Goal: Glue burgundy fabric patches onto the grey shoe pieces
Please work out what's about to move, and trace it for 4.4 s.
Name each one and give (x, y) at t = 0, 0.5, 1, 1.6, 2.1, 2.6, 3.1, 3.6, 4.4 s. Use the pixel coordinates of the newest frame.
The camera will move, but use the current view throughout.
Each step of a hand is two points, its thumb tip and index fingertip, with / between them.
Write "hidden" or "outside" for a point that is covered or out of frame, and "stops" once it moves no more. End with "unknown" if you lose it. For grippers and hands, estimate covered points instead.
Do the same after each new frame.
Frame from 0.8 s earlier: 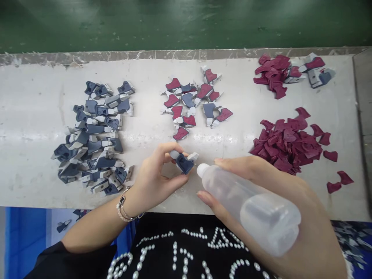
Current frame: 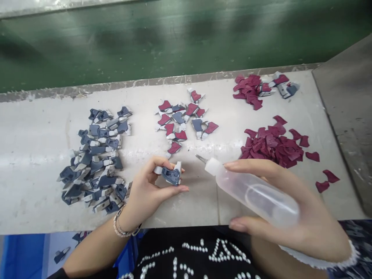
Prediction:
clear plastic glue bottle: (253, 194) (206, 185) (199, 185) stops
grey-blue shoe piece: (170, 174) (174, 166) (181, 165) (179, 152) (185, 150) (184, 154) (187, 156) (188, 161) (186, 156)
burgundy fabric patch: hidden hidden (252, 132) (213, 143) (204, 156) (189, 154) (189, 158) (191, 164) (186, 161)
left hand: (185, 188)/(171, 169) (183, 173)/(173, 162) (182, 171)/(179, 164) (181, 159)/(177, 153) (185, 159)/(176, 155) (187, 162)/(182, 154) (187, 164)/(184, 157) (188, 172)/(186, 162) (187, 165)/(182, 151)
right hand: (224, 218)/(225, 174) (212, 195)/(200, 175) (253, 132)/(253, 133) (217, 147)/(211, 143) (206, 152)/(207, 152) (194, 154)/(203, 155) (196, 155)/(197, 149) (195, 155)/(192, 158) (195, 157)/(182, 152)

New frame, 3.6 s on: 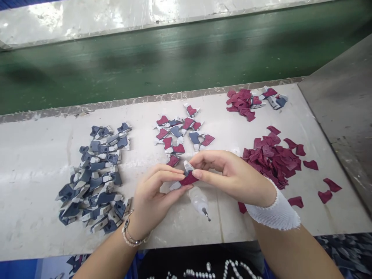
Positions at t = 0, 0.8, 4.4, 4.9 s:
grey-blue shoe piece: (185, 177) (183, 171) (201, 132) (201, 132)
burgundy fabric patch: (188, 180) (183, 176) (202, 129) (202, 129)
left hand: (186, 187)/(183, 178) (185, 180)/(179, 167) (105, 186)/(102, 174) (122, 182)/(119, 163)
right hand: (191, 171)/(188, 174) (192, 172)/(179, 168) (219, 200)/(205, 185) (196, 208)/(189, 192)

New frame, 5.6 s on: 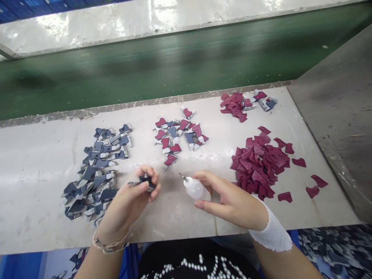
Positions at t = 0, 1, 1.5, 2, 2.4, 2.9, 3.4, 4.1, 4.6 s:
clear plastic glue bottle: (196, 189) (201, 176) (201, 177) (236, 179) (281, 195) (248, 177) (209, 180) (207, 182) (208, 184)
grey-blue shoe piece: (146, 183) (196, 161) (196, 161) (196, 161) (194, 160) (182, 191) (177, 178) (183, 182) (182, 180)
right hand: (196, 202)/(190, 181) (198, 186)/(196, 174) (198, 187)/(195, 175) (237, 187)/(226, 159) (283, 225)/(248, 172) (240, 199)/(215, 161) (200, 189)/(195, 168) (190, 188)/(199, 181) (189, 189)/(200, 183)

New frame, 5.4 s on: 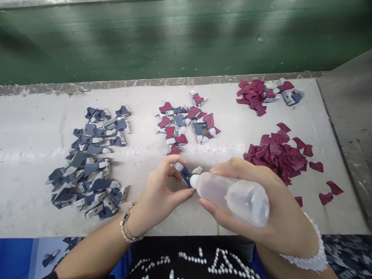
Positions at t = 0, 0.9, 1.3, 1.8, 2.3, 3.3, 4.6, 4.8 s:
clear plastic glue bottle: (231, 196) (233, 196) (235, 200) (234, 202) (236, 197) (240, 186) (212, 179) (212, 179)
grey-blue shoe piece: (187, 174) (188, 175) (186, 171) (186, 172) (186, 171) (184, 170) (179, 166) (179, 166)
left hand: (190, 188)/(185, 165) (191, 188)/(186, 166) (187, 182)/(183, 162) (190, 182)/(184, 162) (188, 181)/(183, 161) (190, 180)/(182, 160) (182, 172)/(177, 160) (183, 174)/(179, 162)
right hand: (203, 197)/(215, 193) (207, 198)/(216, 194) (207, 199)/(218, 199) (206, 200)/(218, 200) (208, 197)/(221, 195) (209, 185)/(221, 181) (261, 169)/(254, 160) (260, 166)/(252, 160)

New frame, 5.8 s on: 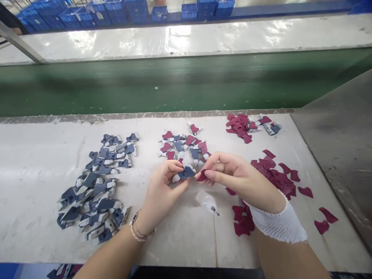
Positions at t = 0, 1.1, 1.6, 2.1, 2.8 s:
grey-blue shoe piece: (185, 172) (185, 178) (189, 180) (185, 178) (190, 180)
burgundy fabric patch: (202, 176) (189, 176) (192, 182) (188, 179) (190, 185)
left hand: (187, 179)/(181, 174) (192, 181)/(187, 178) (194, 189)/(188, 184) (189, 188)/(183, 182) (194, 187)/(187, 185)
right hand: (203, 172)/(204, 174) (192, 173)/(200, 174) (193, 175)/(193, 178) (195, 178)/(189, 175) (199, 183)/(185, 177)

